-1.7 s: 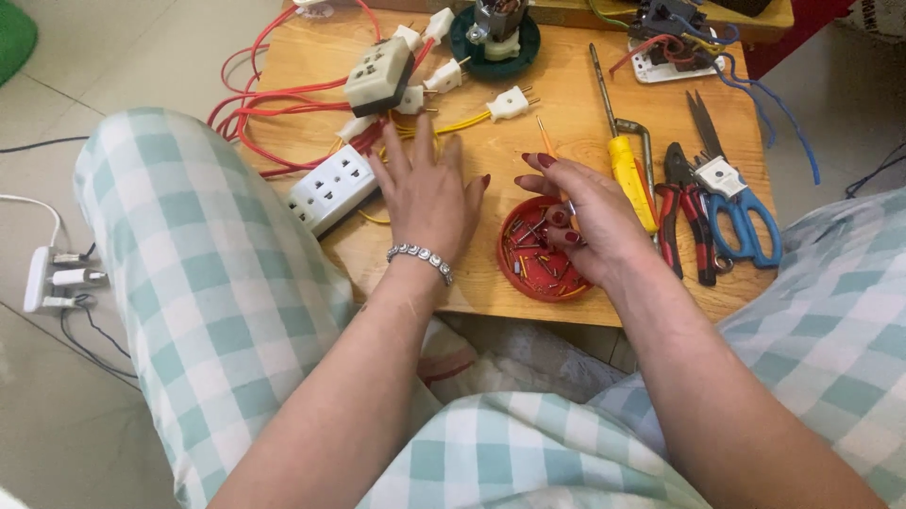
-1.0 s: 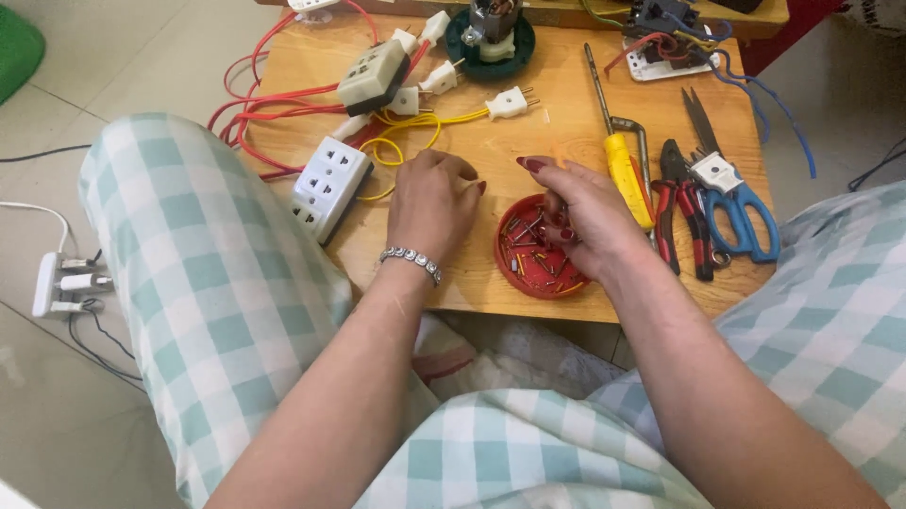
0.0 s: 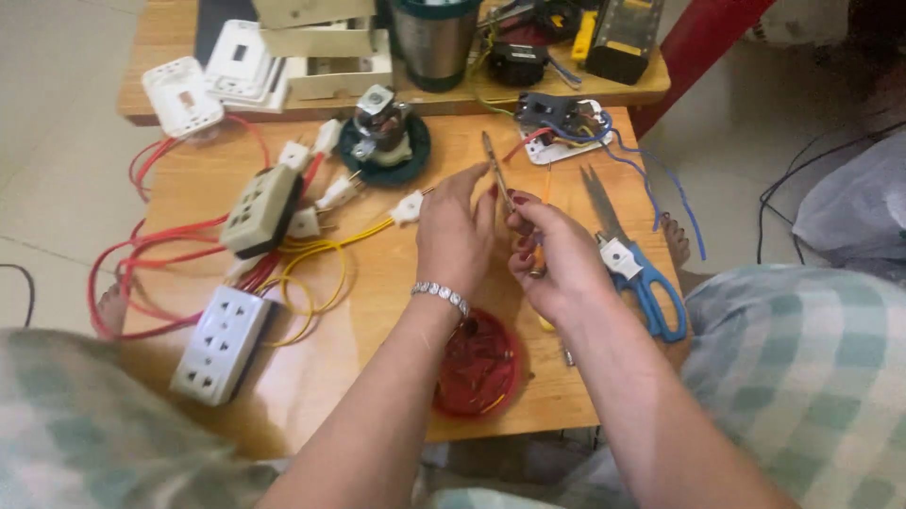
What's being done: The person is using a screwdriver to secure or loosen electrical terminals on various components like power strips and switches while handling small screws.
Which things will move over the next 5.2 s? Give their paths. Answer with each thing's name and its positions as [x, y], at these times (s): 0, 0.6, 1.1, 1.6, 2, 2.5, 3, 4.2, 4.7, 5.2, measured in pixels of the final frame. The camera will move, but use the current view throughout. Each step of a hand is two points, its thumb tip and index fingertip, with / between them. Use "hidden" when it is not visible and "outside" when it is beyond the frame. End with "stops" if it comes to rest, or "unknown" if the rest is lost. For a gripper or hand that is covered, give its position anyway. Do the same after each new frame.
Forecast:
orange tester screwdriver: [542, 233] [488, 243] [513, 248] [562, 209] [540, 250] [554, 270] [535, 224] [476, 264] [476, 268] [470, 278]
black switch with green-yellow wire: [549, 113] [478, 124] [455, 173] [473, 249] [487, 248] [511, 224] [465, 212] [447, 208] [457, 213] [460, 218]
left hand: [490, 195]/[486, 169] [484, 140]/[473, 92] [438, 142]/[432, 150] [473, 243]/[433, 186] [505, 243]/[425, 178] [451, 201]/[493, 202] [443, 200]/[465, 210] [416, 197]/[442, 205] [422, 197]/[448, 206] [432, 199]/[451, 210]
right hand: [516, 198]/[522, 197] [470, 259]/[455, 243] [490, 259]/[488, 246] [537, 217]/[536, 211] [515, 257]/[520, 256] [540, 217]/[529, 237] [511, 235]/[513, 243] [497, 292]/[479, 271] [497, 291]/[474, 277] [482, 287]/[469, 273]

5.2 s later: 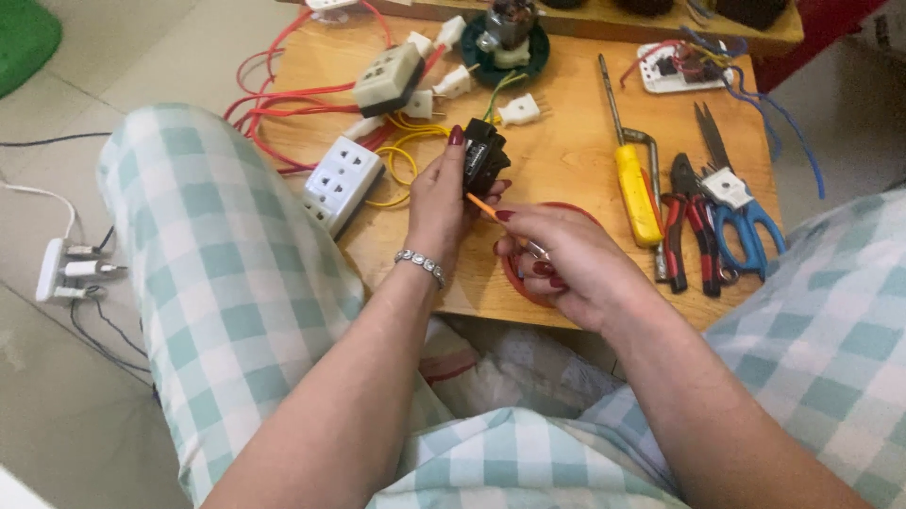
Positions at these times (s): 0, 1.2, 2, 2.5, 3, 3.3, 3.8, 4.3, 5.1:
orange tester screwdriver: [493, 213] [513, 222] [503, 200] [515, 188] [512, 189] [513, 187] [517, 182] [528, 195] [520, 193]
black switch with green-yellow wire: [483, 156] [491, 164] [489, 159] [503, 150] stops
left hand: [454, 135]/[472, 153] [476, 147]/[484, 160] [490, 153]/[468, 161] [465, 140]/[473, 140] [464, 147]/[472, 149] [460, 145]/[471, 150] [462, 136]/[469, 130] [466, 139]/[478, 124] [462, 145]/[474, 133]
right hand: [505, 220]/[491, 211] [513, 232]/[495, 202] [522, 214]/[503, 200] [541, 214]/[519, 196] [535, 209]/[522, 183] [537, 206]/[524, 186] [547, 200]/[528, 185] [544, 200]/[527, 184] [533, 215]/[514, 186]

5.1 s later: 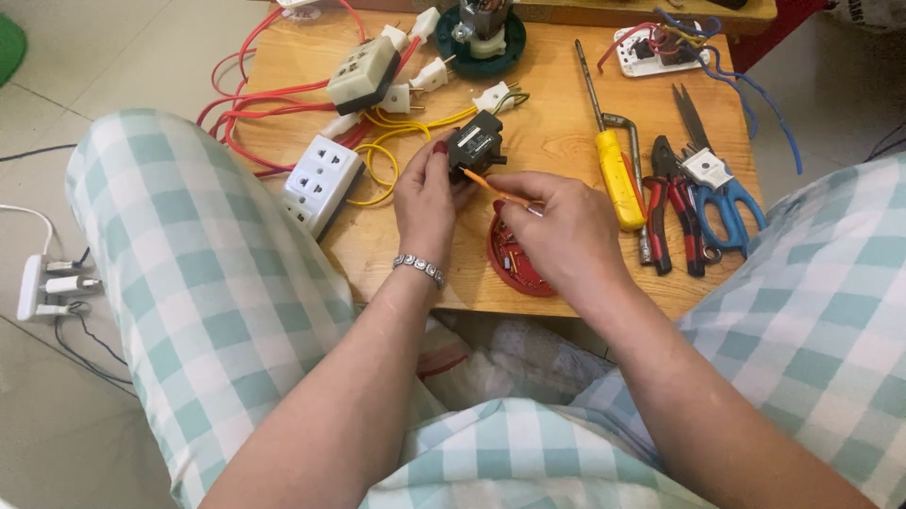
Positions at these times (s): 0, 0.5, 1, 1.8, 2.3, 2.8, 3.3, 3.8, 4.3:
right hand: [510, 212]/[490, 185] [509, 215]/[495, 183] [516, 202]/[495, 184] [516, 215]/[502, 186] [515, 196]/[502, 196] [520, 196]/[497, 192] [510, 209]/[491, 186] [511, 204]/[492, 174] [502, 203]/[491, 174]

